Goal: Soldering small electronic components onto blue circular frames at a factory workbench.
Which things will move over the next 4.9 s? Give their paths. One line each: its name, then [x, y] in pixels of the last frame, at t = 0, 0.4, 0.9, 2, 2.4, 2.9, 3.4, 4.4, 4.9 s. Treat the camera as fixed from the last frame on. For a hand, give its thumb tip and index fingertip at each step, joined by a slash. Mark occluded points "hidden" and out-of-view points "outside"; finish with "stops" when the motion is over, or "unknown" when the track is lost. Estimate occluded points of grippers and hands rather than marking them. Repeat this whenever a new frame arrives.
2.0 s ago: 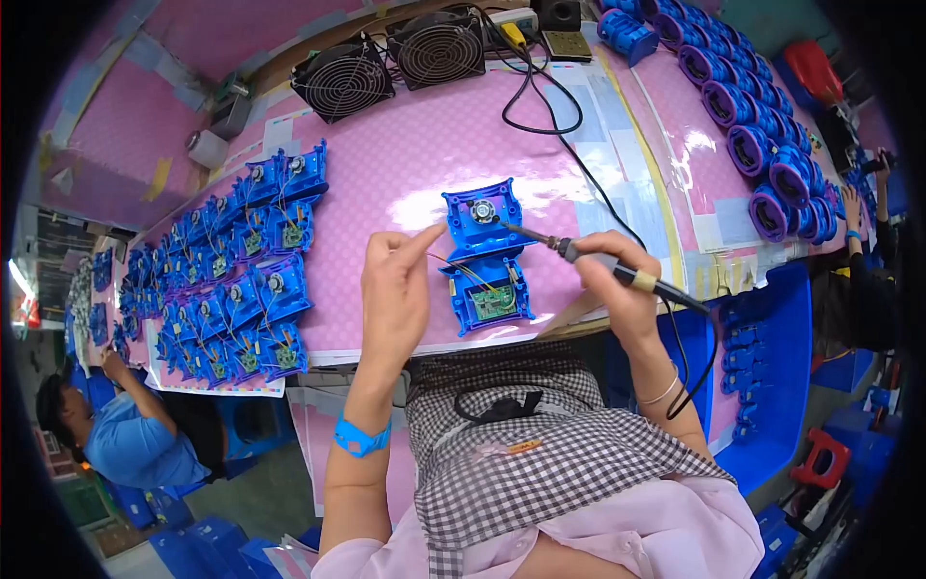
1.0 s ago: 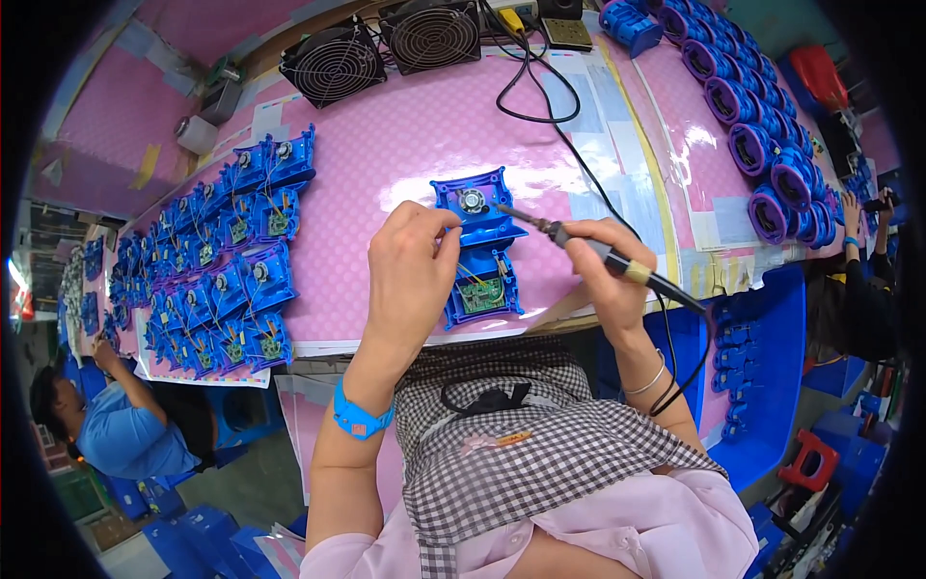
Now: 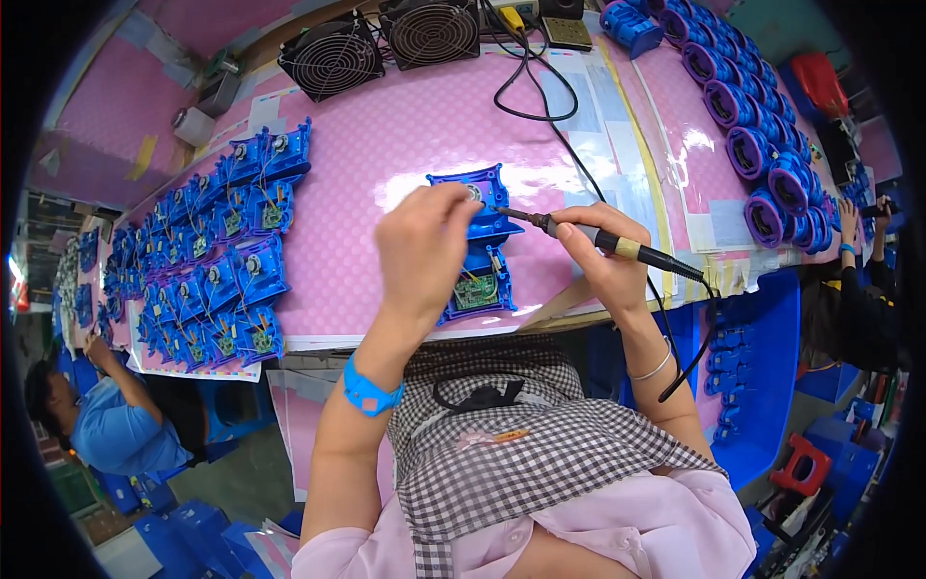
soldering iron: [593, 237] [604, 231] [598, 236] [600, 240] [598, 244] [617, 242] [626, 245] [618, 246] [578, 246]
left hand: [473, 214]/[470, 198] [411, 230]/[412, 244] [457, 215]/[458, 214] [481, 223]/[477, 214] [480, 223]/[477, 215] [481, 223]/[477, 214] [410, 224]/[403, 218] [390, 234]/[372, 228] [458, 218]/[451, 213]
right hand: [562, 230]/[556, 217] [573, 222]/[569, 207] [568, 229]/[562, 215] [571, 232]/[568, 216] [568, 236]/[564, 222] [592, 231]/[588, 217] [603, 232]/[597, 218] [590, 235]/[587, 219] [549, 238]/[546, 222]

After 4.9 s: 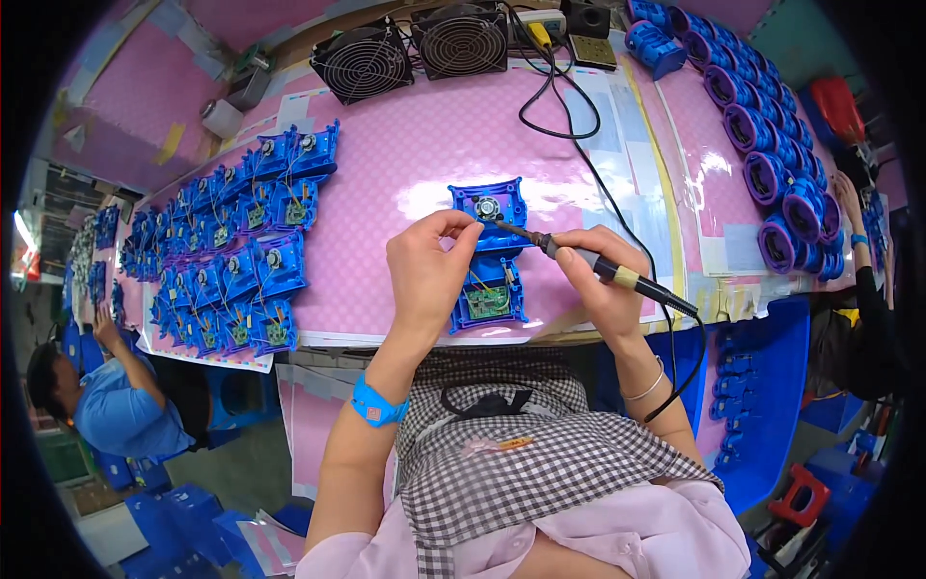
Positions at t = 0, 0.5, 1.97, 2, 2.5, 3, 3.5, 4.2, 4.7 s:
soldering iron: [590, 262] [592, 260] [561, 121] [567, 117] [657, 55] [558, 208] [611, 145] [731, 139] [579, 216]
blue housing half with speaker: [657, 43] [657, 43] [657, 43] [657, 43] [646, 42] [491, 206] [551, 188] [571, 181] [550, 181]
blue housing half with circuit board: [654, 59] [654, 59] [654, 59] [654, 59] [635, 55] [486, 239] [496, 270] [482, 271] [487, 283]
left hand: [476, 229]/[469, 224] [483, 227]/[476, 224] [320, 278]/[333, 248] [323, 271]/[337, 244] [371, 279]/[395, 296] [465, 229]/[460, 221] [461, 292]/[448, 292] [397, 278]/[399, 282] [462, 280]/[434, 298]
right hand: [563, 253]/[561, 237] [559, 251]/[559, 234] [500, 109]/[531, 105] [531, 89]/[559, 90] [640, 64]/[653, 50] [517, 278]/[543, 238] [576, 146]/[603, 149] [772, 114]/[711, 99] [568, 228]/[568, 219]

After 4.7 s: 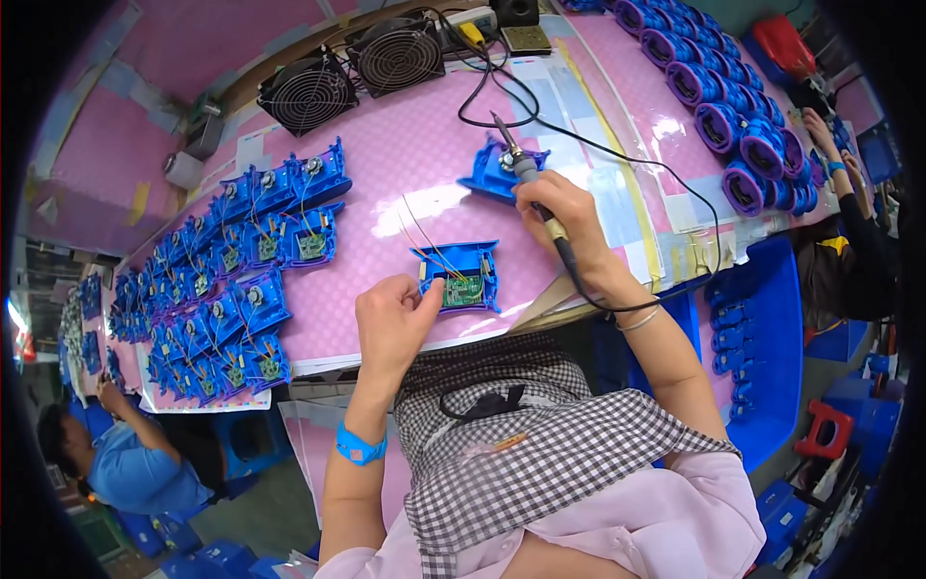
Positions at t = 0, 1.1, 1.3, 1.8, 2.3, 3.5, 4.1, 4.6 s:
soldering iron: [538, 200] [558, 257] [558, 255] [581, 247] [576, 235] [575, 237] [576, 238] [591, 239]
blue housing half with speaker: [502, 171] [455, 213] stops
left hand: [436, 283]/[413, 306] [427, 237]/[428, 226] [426, 235]/[429, 225] [437, 241]/[436, 224] [459, 228]/[457, 211] [448, 230]/[446, 223] [463, 236]/[459, 228] [462, 235]/[460, 229]
right hand: [530, 214]/[528, 204] [527, 254]/[521, 237] [525, 253]/[521, 234] [550, 240]/[550, 222] [545, 231]/[540, 216] [547, 234]/[541, 218] [546, 235]/[540, 219] [559, 236]/[556, 219]

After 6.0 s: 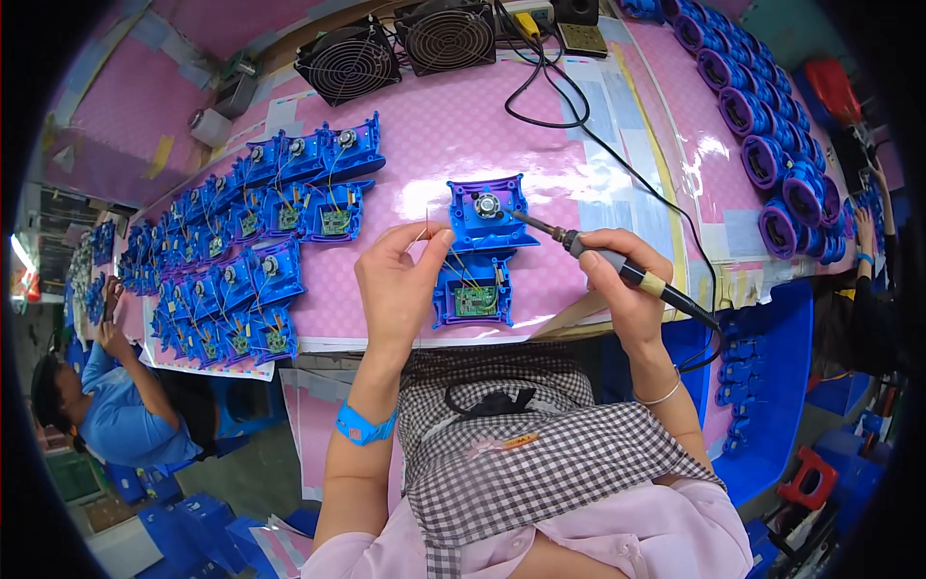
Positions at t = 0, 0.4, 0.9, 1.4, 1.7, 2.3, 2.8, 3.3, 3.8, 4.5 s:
soldering iron: [613, 262] [590, 259] [616, 257] [676, 263] [814, 266] [828, 234] [580, 218] [562, 167] [574, 253] [624, 277]
blue housing half with speaker: [488, 211] [488, 211] [488, 211] [488, 211] [488, 211] [386, 260] [315, 264] stops
blue housing half with circuit board: [473, 292] [473, 292] [473, 292] [473, 292] [473, 292] [372, 320] [317, 333] stops
blue housing half with speaker: [810, 191] [810, 191] [810, 191] [810, 191] [810, 191] [815, 177] [502, 204] [476, 155] [491, 214] [500, 210]
blue housing half with circuit board: [797, 204] [797, 204] [797, 204] [797, 204] [797, 204] [806, 192] [509, 258] [496, 270] [487, 293] [502, 290]
left hand: [445, 238]/[439, 233] [473, 230]/[469, 220] [474, 233]/[470, 223] [460, 233]/[455, 225] [440, 240]/[421, 220] [405, 310]/[396, 291] [361, 311]/[359, 315] [474, 273]/[449, 290] [456, 289]/[431, 310] [428, 228]/[423, 224]
right hand: [585, 257]/[586, 237] [562, 251]/[559, 234] [585, 250]/[585, 230] [652, 245]/[652, 222] [808, 233]/[826, 236] [820, 194]/[828, 198] [548, 220]/[550, 194] [524, 181]/[537, 154] [544, 257]/[546, 250] [598, 267]/[598, 249]

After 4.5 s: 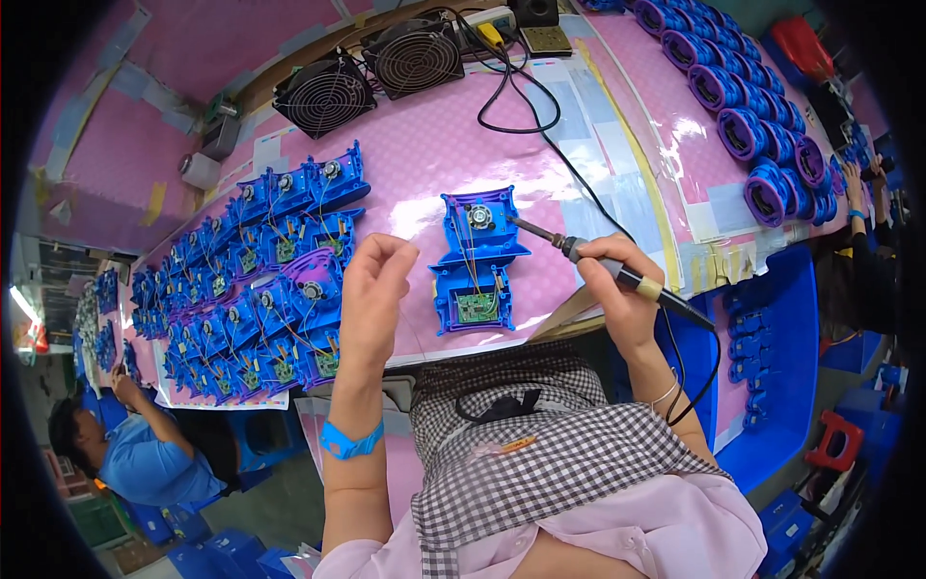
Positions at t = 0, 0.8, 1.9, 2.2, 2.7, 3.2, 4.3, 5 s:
soldering iron: [611, 269] [582, 264] [597, 260] [595, 258] [607, 256] [596, 259] hidden [583, 267]
left hand: [416, 246]/[412, 243] [455, 238]/[456, 230] [489, 236]/[491, 219] [472, 229]/[474, 215] [449, 238]/[438, 233] [483, 246]/[483, 238] unknown
right hand: [584, 263]/[581, 246] [552, 261]/[548, 243] [567, 253]/[564, 237] [567, 255]/[563, 240] [576, 251]/[572, 236] [569, 255]/[564, 241] unknown

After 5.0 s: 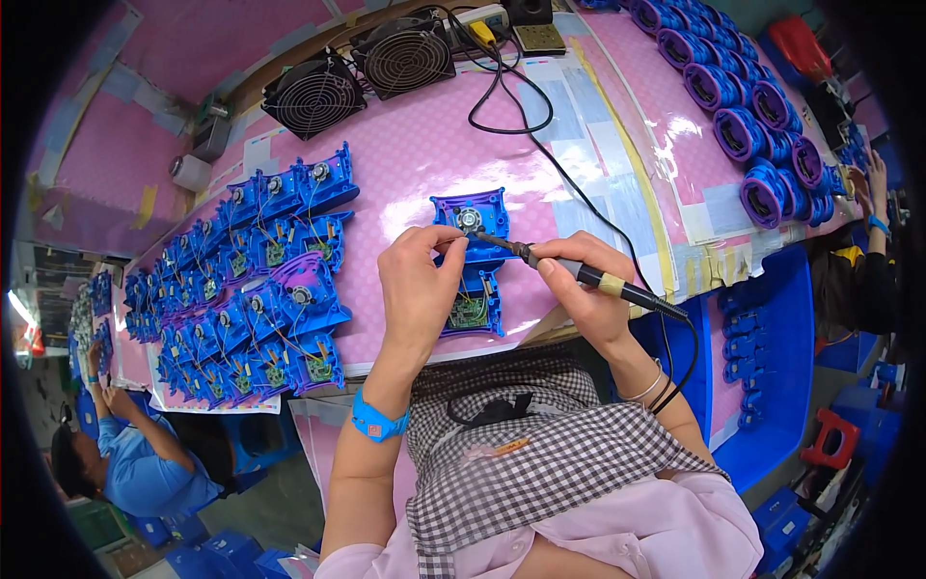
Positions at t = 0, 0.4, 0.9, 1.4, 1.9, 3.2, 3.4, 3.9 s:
soldering iron: [576, 271] [570, 271] [594, 267] [617, 256] [464, 221] [783, 106] [721, 108] [604, 189]
blue housing half with speaker: [472, 221] [472, 221] [472, 221] [472, 221] [434, 178] [382, 155] stops
blue housing half with circuit board: [472, 305] [472, 305] [472, 305] [472, 305] [429, 246] [379, 217] stops
blue housing half with speaker: [776, 103] [776, 103] [776, 103] [776, 103] [776, 103] [826, 132] [734, 64] [536, 178]
blue housing half with circuit board: [762, 113] [762, 113] [762, 113] [762, 113] [762, 113] [809, 133] [696, 76] [504, 245]
left hand: [460, 243]/[456, 234] [460, 242]/[456, 233] [459, 244]/[456, 236] [460, 244]/[459, 237] [363, 309]/[393, 326] [405, 290]/[415, 284] [398, 288]/[403, 281] [425, 265]/[420, 275]
right hand: [545, 266]/[538, 250] [541, 266]/[536, 250] [566, 263]/[561, 247] [585, 257]/[580, 239] [452, 281]/[449, 236] [784, 99]/[783, 96] [704, 105]/[712, 85] [569, 201]/[583, 185]

